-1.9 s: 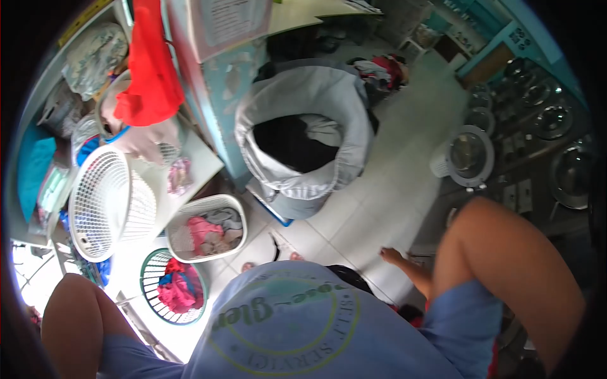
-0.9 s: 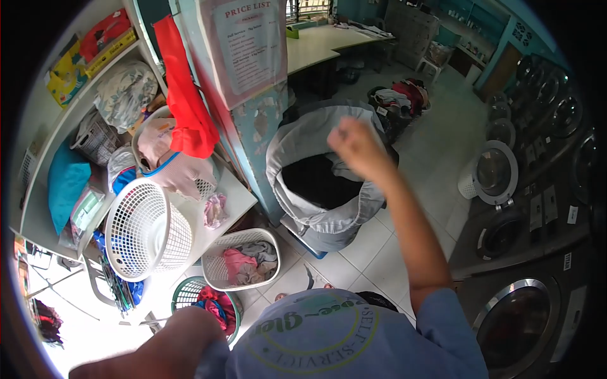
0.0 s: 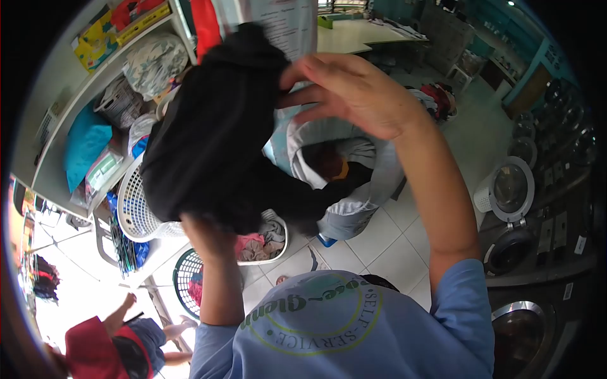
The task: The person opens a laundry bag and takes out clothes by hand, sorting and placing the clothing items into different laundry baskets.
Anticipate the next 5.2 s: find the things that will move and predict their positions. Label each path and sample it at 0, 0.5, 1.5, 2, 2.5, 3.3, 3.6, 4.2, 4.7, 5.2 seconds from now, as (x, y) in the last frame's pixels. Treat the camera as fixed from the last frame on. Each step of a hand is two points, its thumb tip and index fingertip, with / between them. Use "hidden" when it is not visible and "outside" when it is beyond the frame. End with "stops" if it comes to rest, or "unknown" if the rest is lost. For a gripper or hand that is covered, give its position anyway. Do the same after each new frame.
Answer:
black garment: (218, 137) (175, 254) (217, 285) hidden hidden hidden hidden hidden hidden hidden
long light grey garment: (358, 152) (366, 139) (387, 104) (216, 222) (244, 172) (174, 229) (203, 224) (228, 236) (212, 234) (246, 238)
mustard yellow garment: (341, 171) (341, 171) (341, 171) (341, 171) (341, 171) (341, 171) (341, 171) (341, 171) (341, 171) (332, 183)
left hand: (201, 202)/(196, 182) (149, 263)/(156, 258) (228, 236)/(229, 227) (267, 154)/(265, 131) (190, 166)/(208, 144) (145, 232)/(151, 213) (150, 252)/(157, 237) (172, 260)/(176, 251) (190, 239)/(195, 235) (225, 248)/(227, 246)
right hand: (306, 67)/(282, 82) (371, 151)/(375, 139) (426, 62)/(409, 61) (275, 157)/(251, 147) (335, 178)/(343, 125) (346, 188)/(347, 187) (347, 189)/(355, 194) (326, 173)/(330, 168) (236, 207)/(225, 195) (338, 159)/(344, 159)

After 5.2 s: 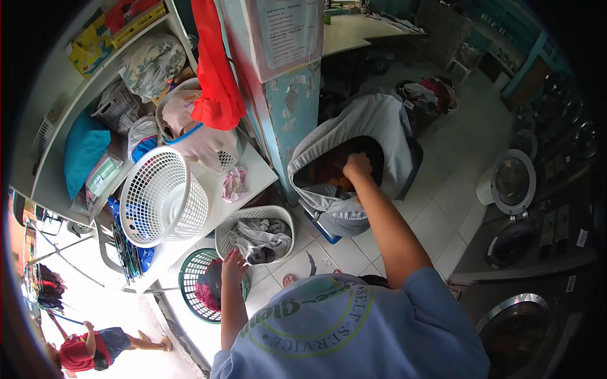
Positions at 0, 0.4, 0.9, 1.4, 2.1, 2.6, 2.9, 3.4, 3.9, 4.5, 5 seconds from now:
rust-red garment: (332, 168) (337, 145) (312, 152) (220, 227) (201, 294) (189, 297) (207, 302) (208, 289) stops
mustard yellow garment: (341, 182) (347, 165) (335, 209) (279, 233) (244, 260) (232, 243) (265, 227) (263, 240) stops
charcoal black garment: hidden hidden hidden hidden hidden hidden hidden (331, 171) (367, 164) (381, 123) (220, 241)
left hand: (234, 250)/(235, 248) (245, 233)/(248, 231) (289, 204)/(275, 183) (184, 249)/(184, 243) (175, 287)/(181, 283) (165, 295)/(169, 291) (173, 296)/(179, 295) (172, 295)/(174, 293) (226, 249)/(229, 248) (324, 209)/(300, 154) (186, 262)/(183, 254)
right hand: (347, 158)/(352, 157) (352, 128)/(351, 132) (352, 145)/(343, 145) (262, 212)/(260, 213) (252, 226)/(253, 228) (274, 182)/(274, 183) (240, 206)/(243, 206) (217, 216)/(217, 210) (373, 174)/(382, 165) (404, 99)/(388, 95) (364, 161)/(363, 158)

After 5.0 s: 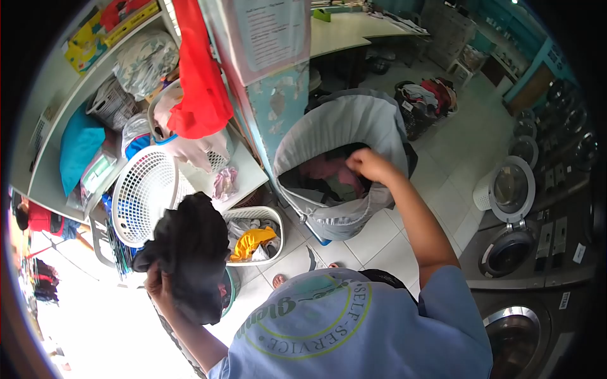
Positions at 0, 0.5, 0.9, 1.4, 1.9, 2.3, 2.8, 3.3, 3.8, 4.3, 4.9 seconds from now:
charcoal black garment: (192, 254) (171, 304) (163, 303) (189, 300) (189, 300) hidden hidden hidden hidden hidden hidden
black garment: hidden (363, 159) (365, 163) (378, 114) (233, 224) (189, 291) (201, 291) stops
dark green garment: hidden hidden hidden hidden hidden (328, 183) (317, 170) (233, 210) (236, 255) (204, 275) (209, 280)
left hand: (165, 269)/(162, 260) (121, 316)/(118, 314) (118, 316)/(117, 317) (246, 233)/(244, 215) (195, 239)/(187, 218) (157, 300)/(155, 291) (209, 267)/(206, 260) (226, 215)/(213, 196) (212, 271)/(200, 253) (188, 299)/(181, 293) (212, 286)/(195, 273)
right hand: (350, 168)/(349, 165) (371, 169)/(369, 157) (363, 166)/(365, 157) (408, 98)/(398, 87) (351, 141)/(346, 143) (330, 191)/(322, 177) (321, 153)/(319, 154) (260, 170)/(256, 171) (261, 189)/(258, 185) (209, 231)/(215, 234) (202, 259)/(205, 256)

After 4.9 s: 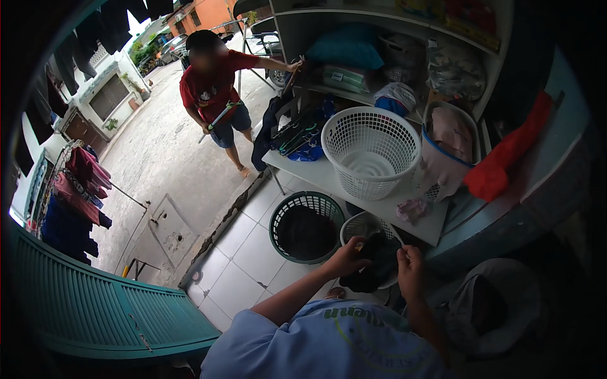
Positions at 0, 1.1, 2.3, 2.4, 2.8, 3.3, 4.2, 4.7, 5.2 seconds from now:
round white laundry basket: (371, 152) (371, 151) (250, 176) (253, 188) (283, 225) (202, 277) (199, 276) (257, 211) (242, 183)
dark green garment: (376, 262) (375, 243) (340, 262) (332, 261) (303, 280) (264, 303) (331, 321) (366, 319) (342, 305)
left hand: (368, 266)/(368, 243) (373, 183)/(371, 191) (205, 251)/(192, 235) (207, 266)/(196, 248) (218, 298)/(212, 282) (169, 276)/(165, 275) (195, 287)/(194, 283) (216, 214)/(216, 213) (227, 206)/(231, 211)
right hand: (400, 252)/(400, 252) (387, 259)/(394, 249) (358, 238)/(348, 241) (350, 239)/(340, 242) (307, 263)/(303, 270) (263, 296)/(269, 297) (345, 308)/(349, 310) (375, 313)/(380, 314) (346, 316)/(360, 313)

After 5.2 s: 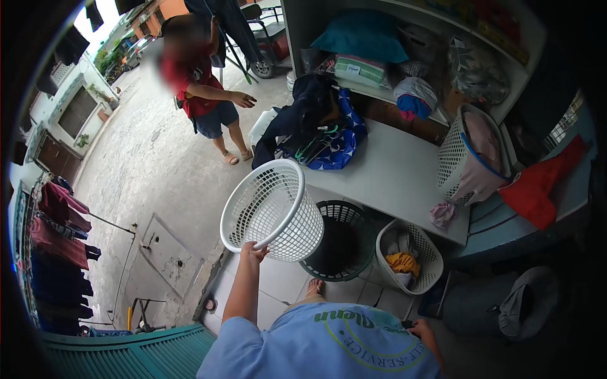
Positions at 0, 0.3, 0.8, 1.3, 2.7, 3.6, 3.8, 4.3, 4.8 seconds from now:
round white laundry basket: (272, 212) (254, 211) (325, 167) (382, 142) (464, 175) stops
dark green garment: (408, 325) (376, 292) (387, 311) (378, 310) (459, 292) (530, 312) stops
pink garment: hidden hidden hidden hidden (524, 297) (556, 310) (551, 310) (566, 298) (560, 270)
left hand: (255, 241)/(260, 245) (249, 233)/(254, 237) (280, 210)/(282, 211) (362, 168)/(357, 167) (426, 268)/(425, 263) (497, 287)/(497, 281) (528, 304)/(529, 299) (565, 286)/(563, 288) (558, 223)/(559, 222)
right hand: (404, 330)/(413, 323) (385, 312)/(393, 301) (385, 320)/(394, 311) (379, 335)/(389, 329) (530, 304)/(531, 301) (563, 309)/(563, 309) (562, 310)/(562, 305) (546, 318)/(545, 313) (536, 309)/(539, 304)

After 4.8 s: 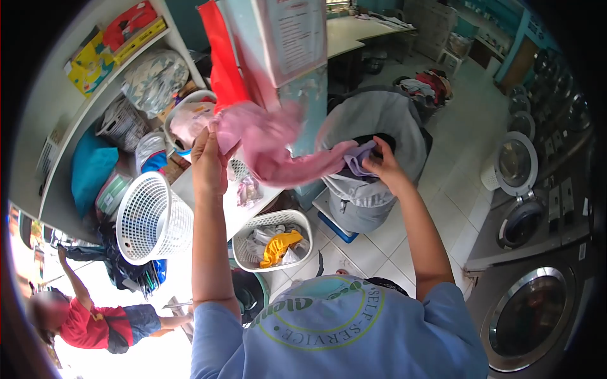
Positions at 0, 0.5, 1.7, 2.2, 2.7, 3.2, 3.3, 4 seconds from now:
pink garment: (266, 142) (215, 168) (302, 216) (285, 238) stops
lavender garment: (359, 158) (366, 155) (232, 209) (286, 240) stops
pale yellow garment: hidden hidden (373, 166) (365, 164) (383, 101) (316, 160) (287, 163) (238, 242)
left hand: (204, 129)/(214, 118) (119, 196)/(120, 179) (227, 199)/(221, 185) (268, 251)/(261, 234) (292, 237)/(290, 221) (301, 188)/(291, 164) (264, 185)/(253, 166) (201, 227)/(203, 227)
right hand: (367, 157)/(373, 141) (373, 155)/(376, 158) (370, 151)/(372, 148) (372, 169)/(374, 170) (406, 98)/(389, 95) (344, 138)/(314, 139) (351, 130)/(327, 134) (376, 129)/(379, 129)

